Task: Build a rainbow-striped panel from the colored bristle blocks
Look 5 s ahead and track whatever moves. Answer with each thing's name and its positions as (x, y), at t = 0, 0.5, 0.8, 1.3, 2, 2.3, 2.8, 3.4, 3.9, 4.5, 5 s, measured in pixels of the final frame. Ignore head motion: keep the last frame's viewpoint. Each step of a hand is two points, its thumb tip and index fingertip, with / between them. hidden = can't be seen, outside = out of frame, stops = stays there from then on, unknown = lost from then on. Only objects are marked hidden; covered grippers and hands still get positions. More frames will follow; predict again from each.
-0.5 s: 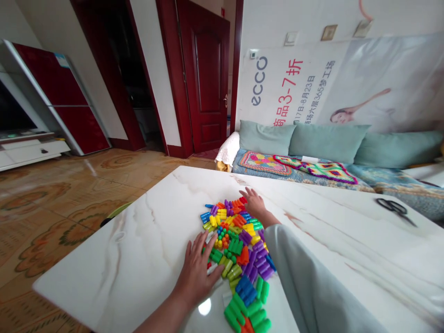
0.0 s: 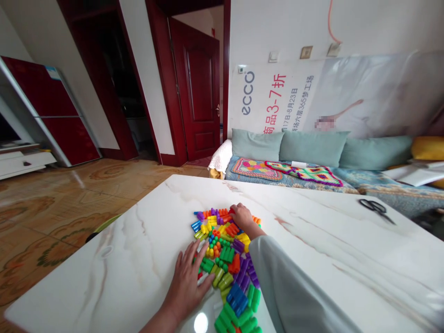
red bristle block: (232, 211) (264, 205) (258, 216) (260, 216) (254, 215) stops
red bristle block: (230, 215) (230, 215) (230, 215) (230, 215) (231, 216) (231, 216) (273, 201) (278, 209) (270, 217) (265, 215) (262, 215)
right hand: (233, 213)/(232, 210) (261, 208)/(261, 207) (262, 219)/(258, 217) (263, 218)/(259, 213) (240, 221)/(230, 216) (236, 219)/(231, 220) (270, 200)/(268, 200) (276, 211)/(273, 210) (270, 218)/(266, 216) (262, 215)/(261, 214) (260, 216)/(261, 210)

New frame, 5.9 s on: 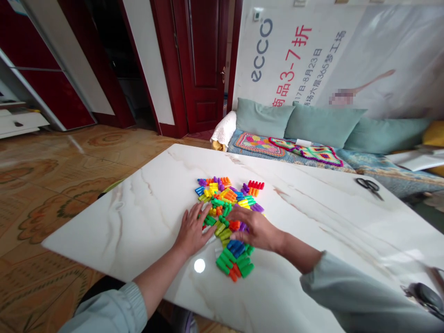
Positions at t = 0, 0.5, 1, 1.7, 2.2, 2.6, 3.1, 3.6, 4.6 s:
handful of green, blue and orange blocks: (235, 261) (222, 253) (221, 251) (227, 193) (219, 197) (223, 202) stops
pile of multicolored bristle blocks: (229, 209) (229, 209) (229, 209) (229, 209) (229, 209) (230, 215) (229, 219) (225, 219) (225, 219)
right hand: (232, 237)/(226, 221) (219, 274)/(210, 258) (219, 267)/(212, 252) (224, 196)/(223, 191) (220, 190)/(220, 186) (254, 232)/(253, 208) (249, 258)/(244, 224) (239, 233)/(235, 215) (239, 199)/(241, 190)

